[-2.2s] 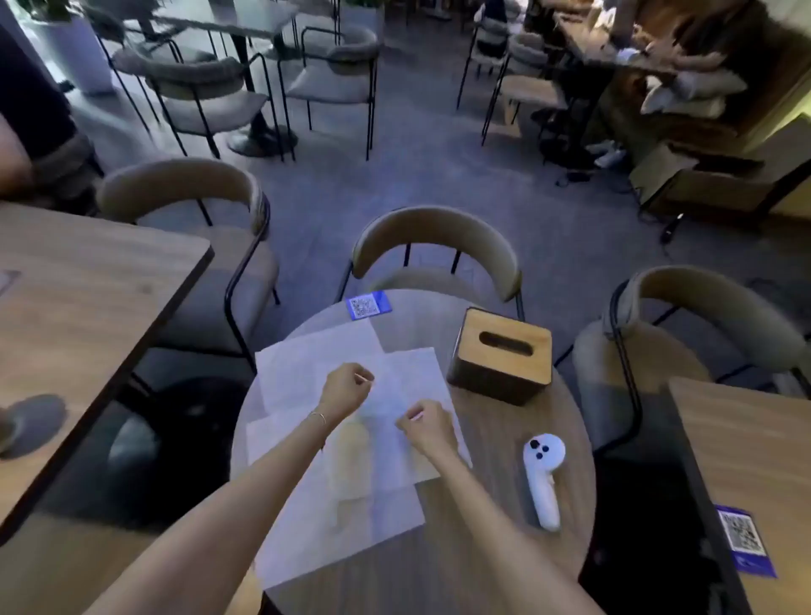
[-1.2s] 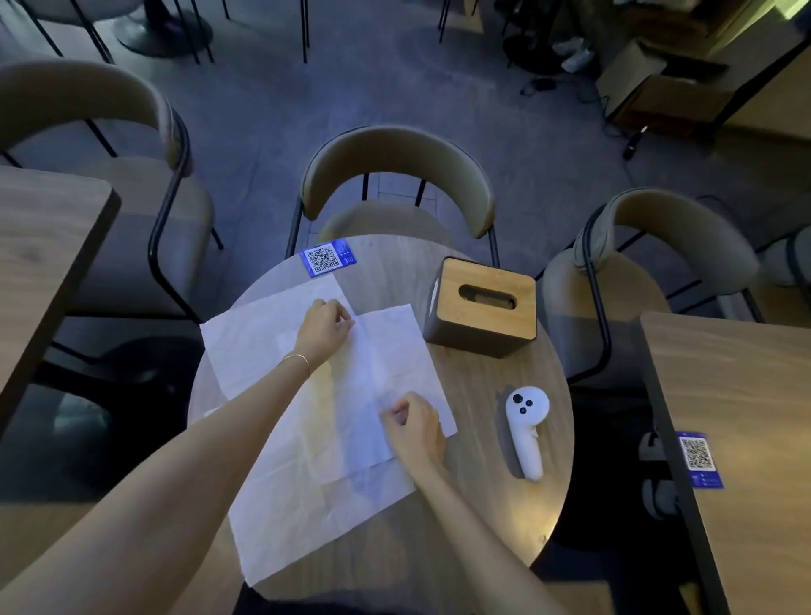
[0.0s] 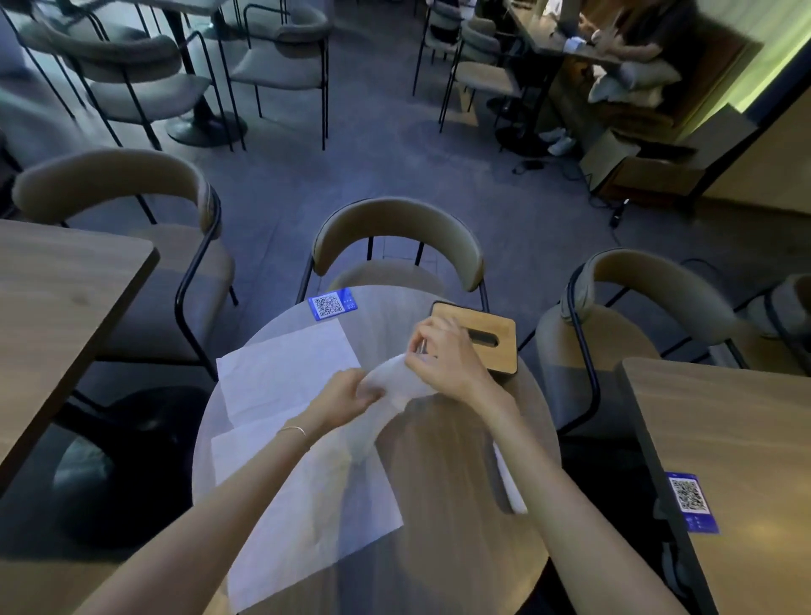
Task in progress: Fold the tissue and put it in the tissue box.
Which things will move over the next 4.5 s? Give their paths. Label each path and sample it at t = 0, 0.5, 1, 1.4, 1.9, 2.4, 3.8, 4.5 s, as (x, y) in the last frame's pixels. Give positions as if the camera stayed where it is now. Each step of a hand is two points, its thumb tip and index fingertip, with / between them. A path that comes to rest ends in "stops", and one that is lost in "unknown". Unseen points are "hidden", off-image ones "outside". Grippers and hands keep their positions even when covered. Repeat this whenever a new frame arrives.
white paper tissue: (390, 387) (402, 329) (408, 332) (405, 359) (427, 348) (440, 370) (382, 364) (476, 324)
slotted wooden lid: (480, 339) (480, 339) (480, 339) (480, 339) (480, 339) (470, 338) (369, 329) (377, 325)
left hand: (386, 391)/(378, 386) (387, 324)/(396, 324) (351, 313)/(376, 320) (386, 318)/(400, 328) (396, 314)/(393, 293) (428, 364)/(426, 359) (375, 358)/(377, 366) (466, 329)/(450, 296)
right hand: (405, 350)/(410, 352) (410, 344)/(406, 334) (419, 335)/(414, 313) (430, 338)/(415, 331) (452, 320)/(445, 318) (491, 339)/(519, 333) (387, 294)/(384, 285) (487, 334)/(491, 332)

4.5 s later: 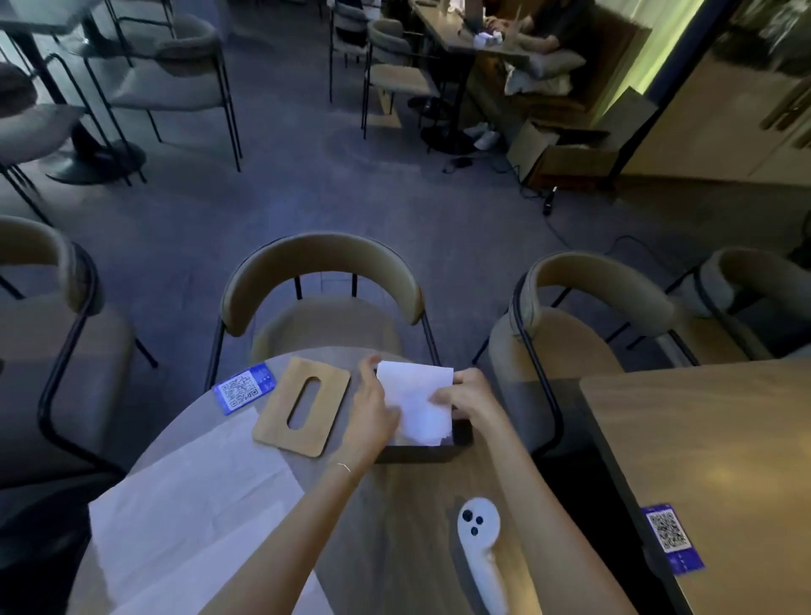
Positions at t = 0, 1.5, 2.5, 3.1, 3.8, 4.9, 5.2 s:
white paper tissue: (414, 401) (411, 436) (411, 436) (411, 436) (411, 436) (411, 436) hidden
white paper tissue: (215, 583) outside outside outside outside (310, 480) (401, 419)
left hand: (403, 408)/(380, 367) outside (181, 578)/(179, 610) (199, 604)/outside (198, 592)/(223, 584) (292, 467)/(265, 416) (371, 432)/(349, 399)
right hand: (431, 402)/(436, 394) outside outside (246, 577)/(243, 546) (248, 516)/(261, 496) (328, 454)/(331, 448) (409, 403)/(422, 377)

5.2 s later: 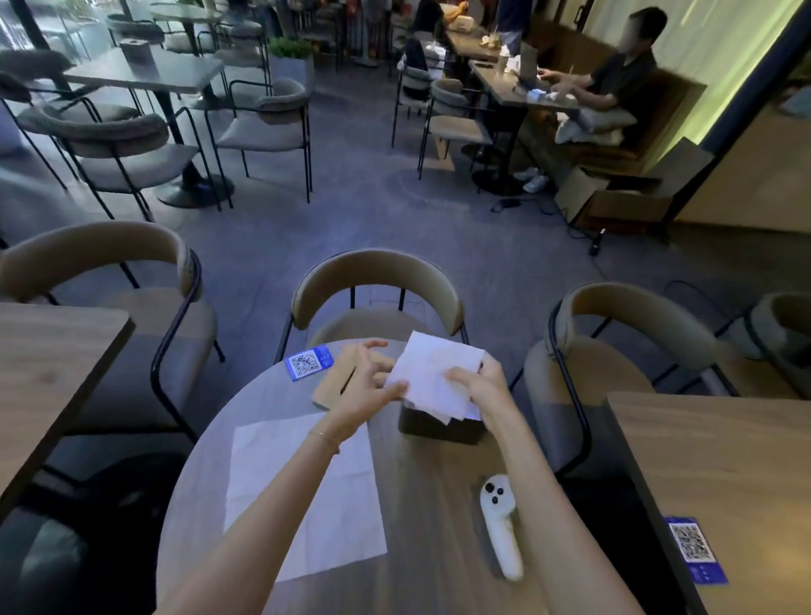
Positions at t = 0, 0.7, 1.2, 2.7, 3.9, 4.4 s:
white paper tissue: (438, 377) (452, 384) (441, 399) stops
white paper tissue: (308, 495) (308, 495) (308, 495) (313, 517) (356, 401) (358, 426)
left hand: (414, 383)/(399, 358) (435, 393)/(426, 373) (407, 346)/(410, 340) (286, 496)/(283, 489) (326, 372)/(342, 383) (337, 377)/(339, 374)
right hand: (445, 373)/(458, 357) (456, 395)/(468, 381) (430, 354)/(436, 344) (360, 521)/(363, 515) (356, 385)/(366, 364) (378, 386)/(377, 381)

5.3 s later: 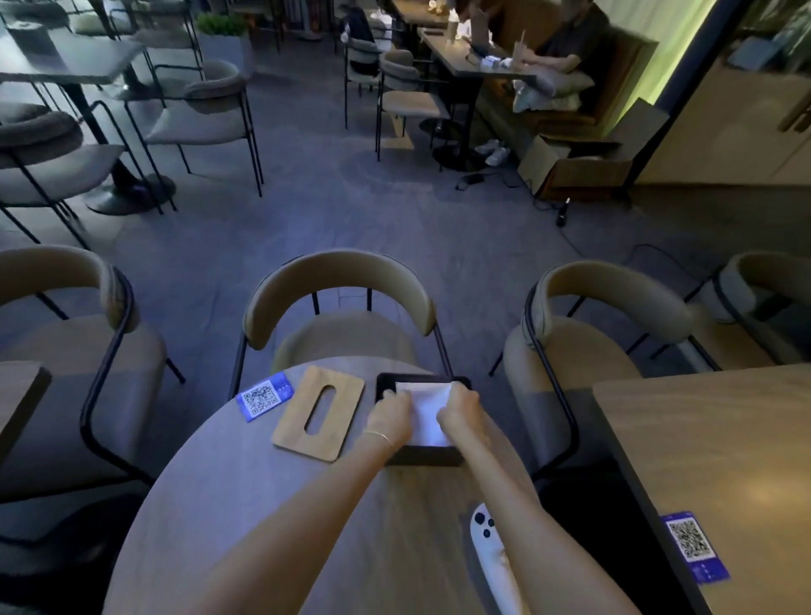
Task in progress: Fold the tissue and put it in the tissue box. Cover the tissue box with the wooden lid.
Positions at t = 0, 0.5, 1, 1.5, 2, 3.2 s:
white paper tissue: (426, 412) (414, 428) (342, 557) (334, 576) (334, 576) hidden
slotted wooden lid: (319, 412) (319, 412) (319, 412) (319, 412) (311, 411) (328, 565)
black tissue box: (423, 421) (417, 431) (344, 552) (338, 581) stops
left hand: (402, 414)/(403, 395) (390, 427)/(388, 405) (314, 545)/(315, 507) (311, 475)/(312, 454) (291, 431)/(287, 426) (290, 565)/(261, 530)
right hand: (452, 409)/(454, 393) (438, 420)/(445, 407) (378, 523)/(387, 498) (358, 458)/(367, 452) (330, 402)/(336, 371) (362, 547)/(390, 488)

